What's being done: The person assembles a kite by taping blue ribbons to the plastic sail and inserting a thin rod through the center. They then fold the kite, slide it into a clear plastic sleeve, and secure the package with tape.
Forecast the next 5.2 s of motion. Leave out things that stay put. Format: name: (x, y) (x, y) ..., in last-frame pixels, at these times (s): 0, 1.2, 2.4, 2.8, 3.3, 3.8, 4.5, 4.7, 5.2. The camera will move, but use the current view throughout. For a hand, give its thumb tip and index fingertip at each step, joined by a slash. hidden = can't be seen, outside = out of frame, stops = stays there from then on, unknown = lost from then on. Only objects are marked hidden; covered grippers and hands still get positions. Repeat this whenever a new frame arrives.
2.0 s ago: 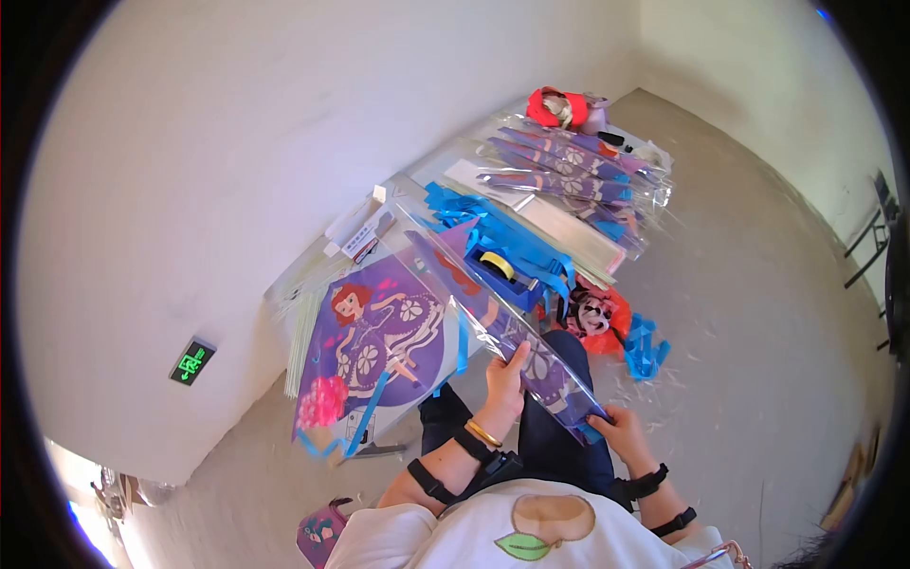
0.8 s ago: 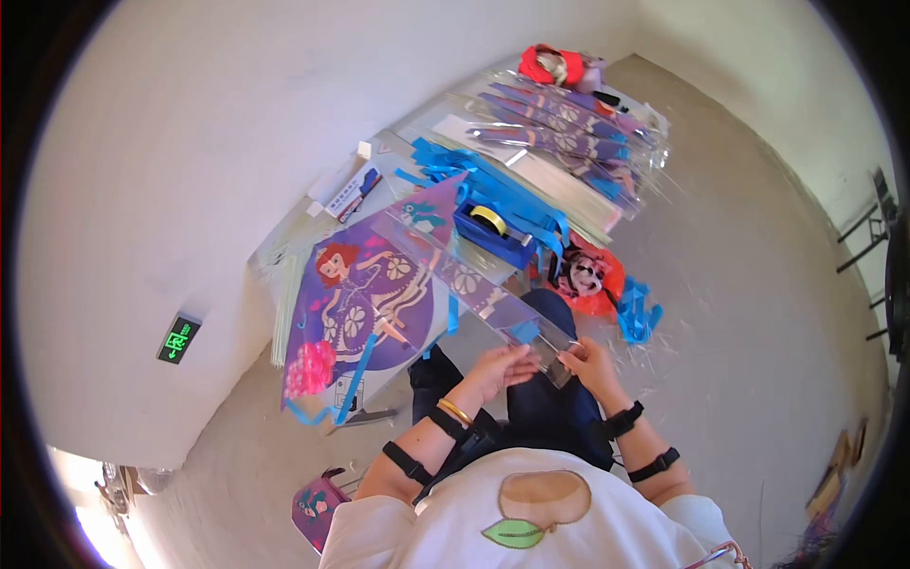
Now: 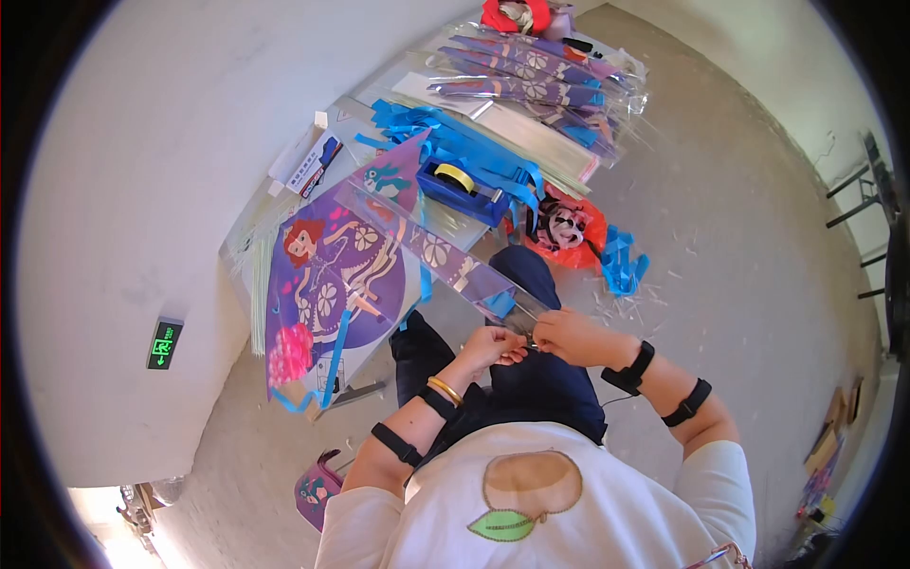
folded purple kite in clear sleeve: (435, 255) (426, 258) (420, 260) (423, 260) (423, 260) (435, 251) (531, 100) stops
left hand: (523, 335)/(524, 344) (498, 343)/(500, 346) (492, 356)/(493, 361) (481, 341)/(490, 357) (493, 349)/(491, 358) (438, 265)/(444, 267) (464, 291)/(453, 275) (414, 326)/(407, 318) (391, 313)/(368, 294)
right hand: (548, 349)/(543, 347) (596, 291)/(598, 276) (503, 326)/(506, 318) (503, 326)/(507, 308) (514, 320)/(521, 305) (535, 314)/(535, 311) (612, 143)/(598, 147) (586, 199)/(577, 198) (569, 222)/(562, 221)

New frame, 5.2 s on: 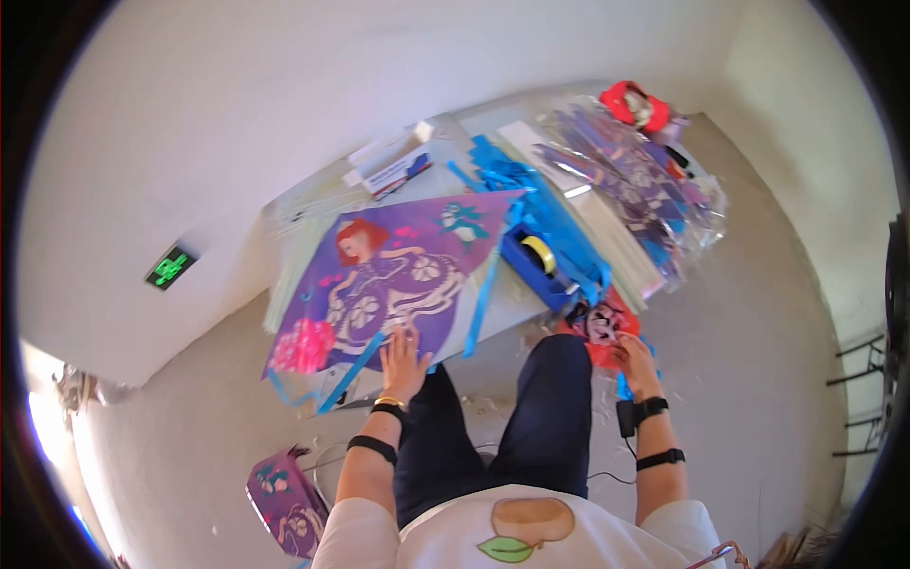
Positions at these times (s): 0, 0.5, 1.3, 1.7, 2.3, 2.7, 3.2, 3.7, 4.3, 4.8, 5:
blue ribbon: hidden hidden (567, 231) (499, 333) (466, 408) (445, 423) (444, 449) (434, 409) (428, 412) stops
left hand: (429, 355)/(413, 329) (433, 367)/(421, 347) (498, 352)/(497, 338) (454, 258)/(471, 259) (454, 367)/(444, 377) (442, 418)/(436, 424) (460, 491)/(458, 478) (385, 402)/(380, 392) (393, 398)/(391, 377) (404, 402)/(407, 372) (405, 403)/(408, 373)
right hand: (624, 337)/(618, 332) (592, 260)/(593, 257) (570, 224)/(568, 231) (542, 412)/(541, 416) (489, 376)/(482, 369) (459, 415)/(459, 413) (457, 407)/(457, 405) (415, 372)/(415, 371) (416, 371)/(422, 366) (423, 376)/(424, 368) (424, 370)/(402, 358)

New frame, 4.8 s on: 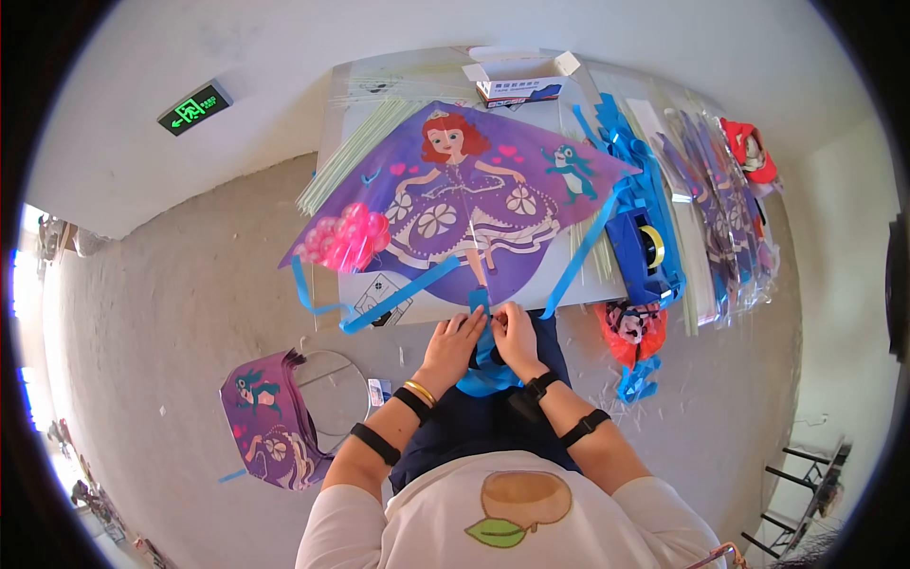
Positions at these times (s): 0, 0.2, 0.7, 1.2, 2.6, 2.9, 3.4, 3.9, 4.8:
right hand: (494, 323)/(499, 315) (501, 319)/(484, 298) (502, 316)/(481, 297) (572, 297)/(565, 282) (660, 297)/(671, 284) (653, 284)/(660, 271) (657, 271)/(653, 272) (659, 287)/(658, 290) (660, 299)/(655, 298)

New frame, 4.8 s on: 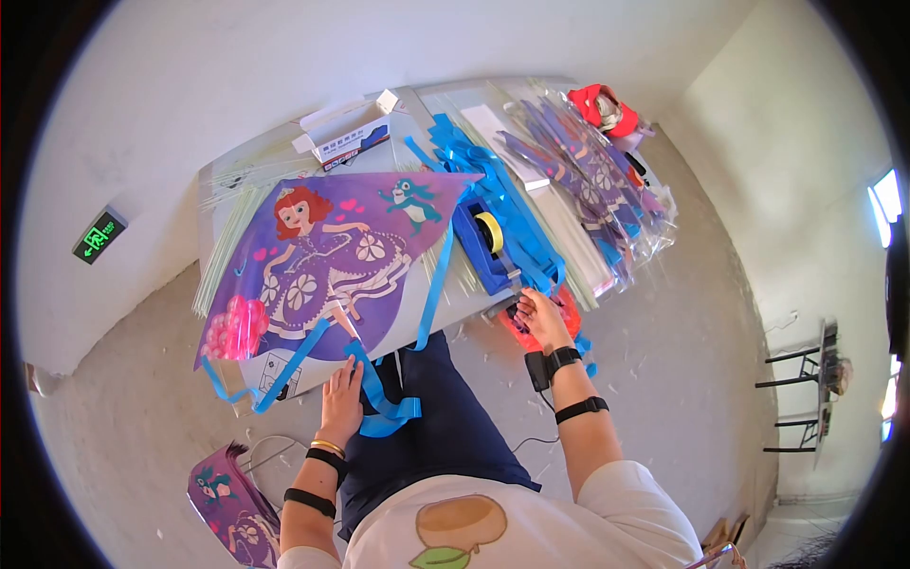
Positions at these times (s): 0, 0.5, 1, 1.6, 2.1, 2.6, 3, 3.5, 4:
piece of clear tape: (516, 284) (515, 284) (516, 281) (517, 282) (480, 318) (347, 346) (345, 347) (350, 345) hidden
left hand: (353, 402)/(359, 365) (353, 403)/(359, 364) (353, 403)/(359, 364) (354, 403)/(358, 364) (351, 400)/(354, 365) (352, 396)/(355, 365) (351, 394)/(353, 364) (348, 384)/(353, 368) (349, 378)/(352, 347)
right hand: (528, 290)/(525, 291) (524, 284)/(522, 285) (521, 279)/(519, 283) (527, 279)/(521, 290) (484, 319)/(481, 320) (359, 354)/(348, 348) (359, 348)/(349, 348) (359, 340)/(356, 347) (455, 329)/(442, 334)

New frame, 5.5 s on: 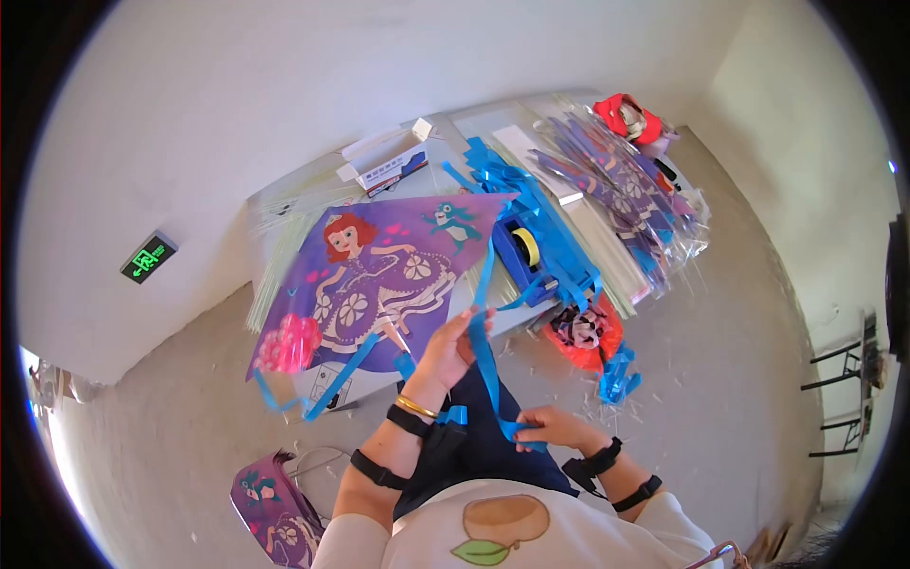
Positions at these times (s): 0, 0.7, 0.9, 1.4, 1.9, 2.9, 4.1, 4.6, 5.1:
blue ribbon: (489, 373) (464, 411) (454, 407) (454, 401) (457, 400) (473, 400) stops
left hand: (464, 311)/(478, 308) (439, 359)/(432, 354) (432, 371)/(423, 371) (425, 388)/(416, 370) (437, 390)/(422, 356) (443, 396)/(423, 359) (447, 396)/(425, 358) stops
right hand: (519, 434)/(516, 437) (455, 394)/(460, 382) (445, 391)/(451, 388) (432, 359)/(442, 361) (432, 357)/(443, 363) (509, 310)/(517, 307) (556, 289)/(559, 293) (564, 298)/(561, 304) (557, 315)/(562, 317)

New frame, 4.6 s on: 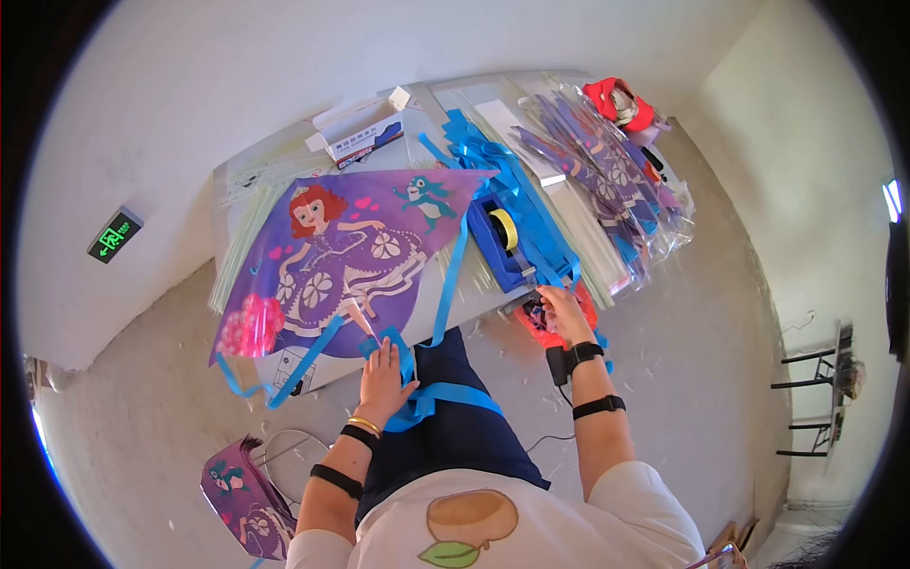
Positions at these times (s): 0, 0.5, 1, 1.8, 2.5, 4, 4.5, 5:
purple princess kite sail: (334, 265) (334, 265) (334, 265) (334, 265) (334, 265) (330, 263) (314, 261) (391, 377)
blue ribbon: (405, 417) (405, 417) (405, 417) (405, 417) (405, 417) (405, 417) (357, 421) (373, 552)
blue ribbon: (444, 391) (442, 391) (427, 391) (426, 390) (424, 389) (396, 386) (416, 404) outside
piece of clear tape: (533, 282) (533, 299) (389, 332) (385, 333) (385, 333) hidden hidden hidden
left hand: (415, 383)/(392, 345) (415, 378)/(393, 342) (413, 380)/(392, 345) (412, 377)/(390, 343) (413, 374)/(392, 342) (333, 412)/(327, 412) (314, 407)/(309, 399) (189, 335)/(160, 293)
right hand: (542, 286)/(538, 292) (532, 302)/(537, 304) (400, 334)/(391, 332) (391, 327)/(387, 334) (401, 324)/(393, 333) (352, 292)/(358, 288) (439, 278)/(443, 275) (617, 346)/(623, 349)

